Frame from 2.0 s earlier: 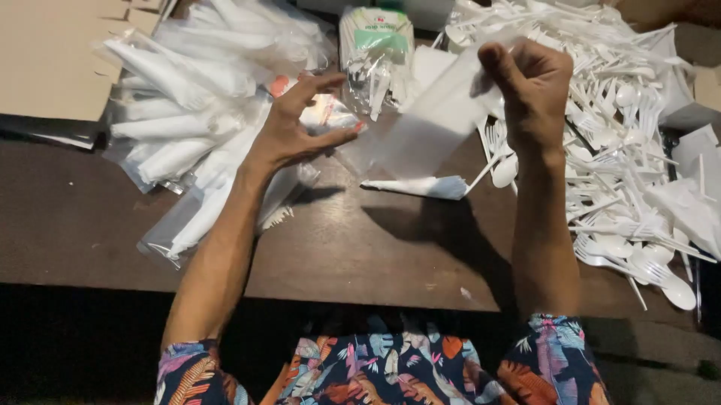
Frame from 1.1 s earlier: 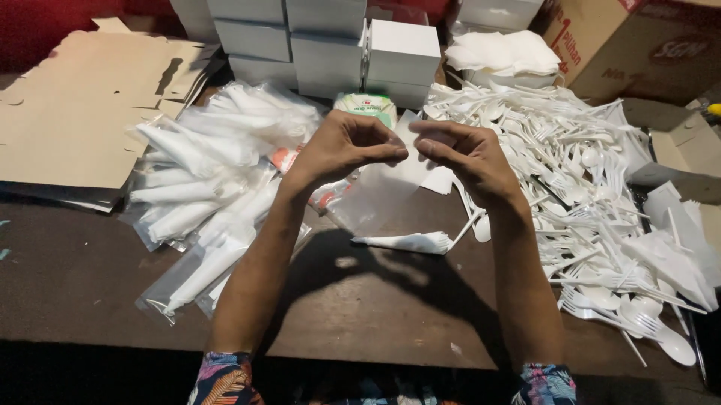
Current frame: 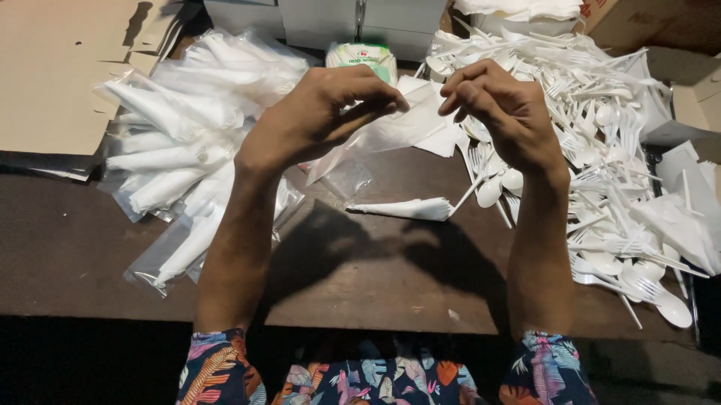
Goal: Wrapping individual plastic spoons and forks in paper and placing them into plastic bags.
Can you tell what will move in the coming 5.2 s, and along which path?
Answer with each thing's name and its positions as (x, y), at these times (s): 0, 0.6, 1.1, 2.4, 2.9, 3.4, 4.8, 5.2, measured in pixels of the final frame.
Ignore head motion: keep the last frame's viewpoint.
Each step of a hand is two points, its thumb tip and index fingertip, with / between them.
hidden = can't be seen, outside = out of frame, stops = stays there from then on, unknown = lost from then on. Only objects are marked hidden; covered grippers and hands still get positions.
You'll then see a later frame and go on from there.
clear plastic bag: (377, 137) (386, 140) (394, 149) hidden hidden (403, 145) (393, 150) (387, 145)
napkin-wrapped cutlery bundle: (403, 209) (403, 209) (403, 209) (403, 209) (403, 214) (405, 213) (419, 199) (535, 156)
left hand: (393, 113)/(402, 106) (409, 116)/(415, 109) (412, 181)/(426, 116) unknown
right hand: (463, 90)/(443, 108) (422, 145)/(417, 122) (421, 167)/(412, 120) (432, 198)/(431, 187) (415, 215)/(416, 203) (421, 215)/(424, 202) (446, 210)/(441, 204) (565, 173)/(556, 148)

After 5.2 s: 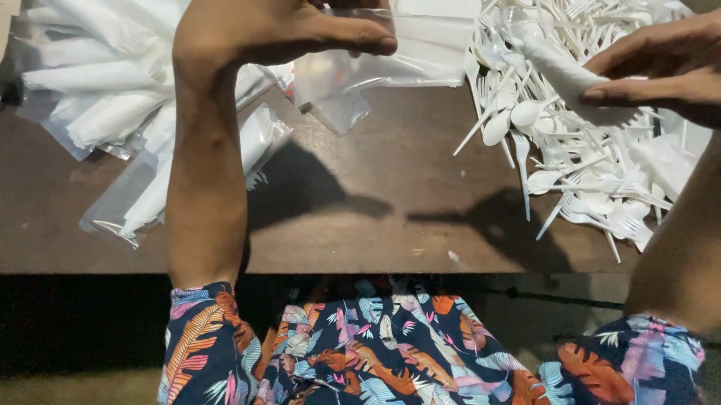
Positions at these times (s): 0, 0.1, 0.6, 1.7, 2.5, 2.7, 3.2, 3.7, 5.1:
clear plastic bag: (385, 58) (389, 60) (391, 74) (415, 60) (399, 38) (395, 37) (393, 29) (369, 35) (321, 22)
napkin-wrapped cutlery bundle: (569, 77) (565, 80) (543, 75) (471, 34) (408, 33) (398, 37) (393, 30) (371, 39) (314, 53)
left hand: (374, 46)/(383, 41) (396, 45)/(385, 45) (390, 62)/(386, 59) (429, 62)/(422, 6) (444, 1)/outside outside outside (418, 26)/outside (333, 51)/outside
right hand: (586, 101)/(580, 70) (585, 100)/(581, 74) (576, 100)/(568, 72) (670, 27)/(619, 3) outside outside/(488, 5) (447, 6)/(449, 17) outside outside

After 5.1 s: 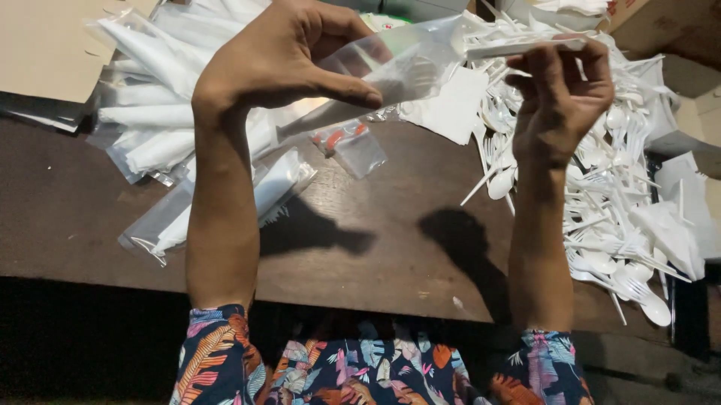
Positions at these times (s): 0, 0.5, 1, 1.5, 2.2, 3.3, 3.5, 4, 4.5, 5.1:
clear plastic bag: (370, 81) (390, 95) (396, 110) (403, 116) (406, 134) (416, 135) (419, 132) (422, 121) (429, 111) (422, 114)
napkin-wrapped cutlery bundle: (360, 104) (381, 115) (393, 123) (399, 127) (402, 143) (412, 142) (412, 141) (419, 128) (422, 120) (418, 122)
paper-wrapped toothpick: (520, 47) (512, 58) (465, 71) (446, 94) hidden hidden hidden hidden hidden hidden
left hand: (377, 103)/(388, 63) (402, 119)/(417, 83) (419, 128)/(427, 102) (428, 128)/(434, 106) (437, 140)/(437, 118) (443, 150)/(448, 130) (440, 149)/(447, 126) (437, 139)/(443, 117) (438, 133)/(443, 105) (403, 143)/(404, 122)
right hand: (534, 51)/(555, 46) (547, 53)/(563, 56) (512, 62)/(530, 70) (492, 92)/(482, 94) (475, 111)/(455, 100) (470, 128)/(478, 124) (458, 145)/(460, 117) (504, 111)/(500, 100) (518, 85)/(529, 62) (475, 105)/(485, 89)

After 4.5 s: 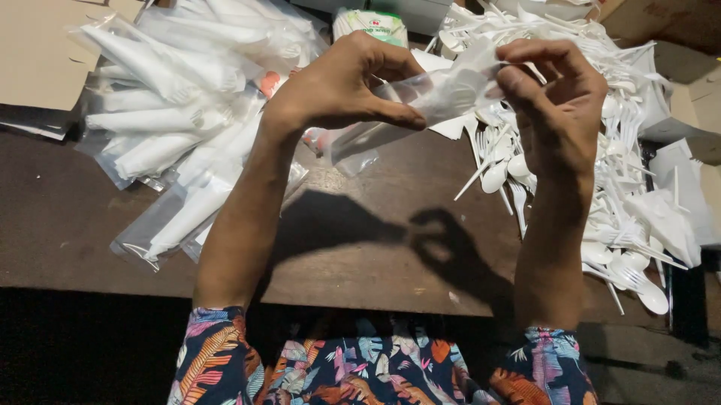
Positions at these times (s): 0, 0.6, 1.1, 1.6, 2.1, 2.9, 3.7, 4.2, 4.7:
clear plastic bag: (415, 107) (409, 111) (390, 93) (310, 48) (196, 52) (153, 65) stops
napkin-wrapped cutlery bundle: (408, 116) (406, 118) (393, 102) (305, 53) (196, 58) (152, 66) stops
white paper napkin: hidden hidden hidden hidden (442, 92) (442, 92) (449, 89) (454, 80) (462, 75)
white paper napkin sheets: (444, 97) (444, 97) (444, 97) (444, 97) (444, 97) (444, 97) (451, 88) (454, 80) (461, 75)
left hand: (423, 128)/(428, 100) (390, 140)/(390, 119) (339, 109)/(345, 73) (260, 36)/(272, 25) (139, 45)/(97, 24) (405, 129)/(403, 118) (420, 134)/(419, 112) (416, 114)/(407, 106) (429, 106)/(409, 100)
right hand: (501, 78)/(512, 54) (461, 99)/(470, 83) (438, 103)/(452, 101) (353, 79)/(363, 81) (248, 43)/(252, 48) (458, 101)/(484, 98) (463, 75)/(472, 64) (480, 59)/(490, 49) (489, 57)/(492, 42)

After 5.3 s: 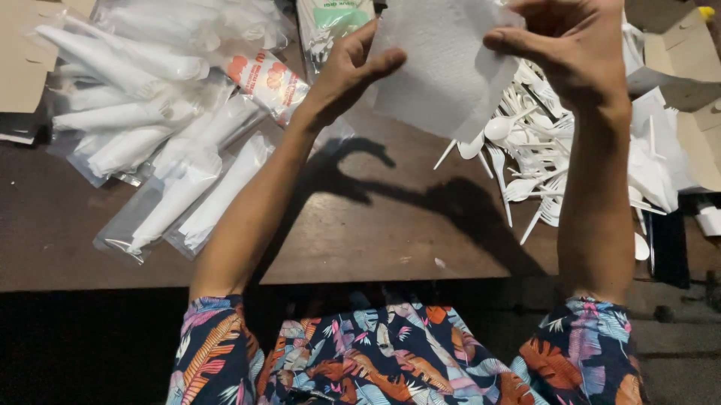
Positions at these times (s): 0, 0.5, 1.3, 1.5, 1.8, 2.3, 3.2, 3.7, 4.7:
white paper napkin: (439, 65) (426, 40) (448, 33) (460, 20) (434, 66) (386, 143) (365, 191) (361, 186) (375, 195)
white paper napkin sheets: (442, 65) (427, 40) (448, 33) (459, 19) (433, 66) (413, 129) (375, 160) (408, 119) (446, 99)
left hand: (402, 52)/(413, 29) (384, 79)/(372, 50) (375, 99)/(369, 79) (381, 91)/(364, 54) (384, 91)/(363, 16) (378, 105)/(373, 105) (350, 169)/(335, 135) (350, 169)/(336, 137) (389, 198)/(394, 165)
right hand: (488, 39)/(499, 10) (464, 18)/(471, 3) outside outside (487, 71)/(480, 17) (450, 106)/(449, 76) (395, 174)/(394, 169) (442, 108)/(428, 117) (452, 102)/(482, 68)

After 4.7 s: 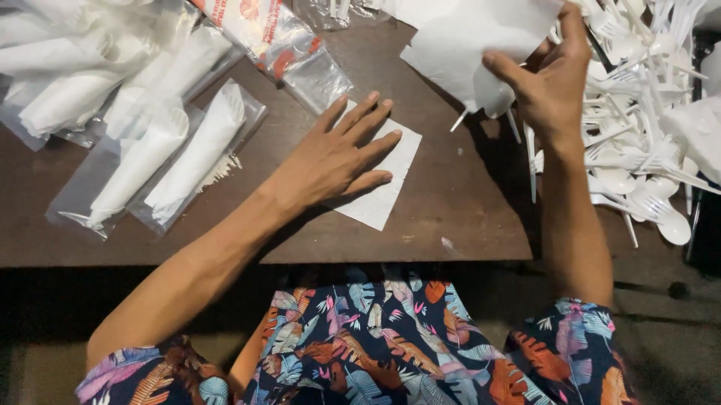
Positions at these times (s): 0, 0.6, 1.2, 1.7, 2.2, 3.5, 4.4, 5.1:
white paper napkin sheets: (473, 47) outside outside outside stops
white plastic spoon: hidden hidden hidden hidden hidden hidden (632, 4) outside
left hand: (391, 177)/(400, 133) (374, 194)/(375, 120) (368, 181)/(372, 112) (377, 192)/(383, 109) (379, 152)/(390, 113) (580, 3)/outside outside outside
right hand: (481, 52)/(529, 4) outside outside outside (706, 38)/(701, 33) (662, 9)/(641, 45) (613, 17)/outside outside

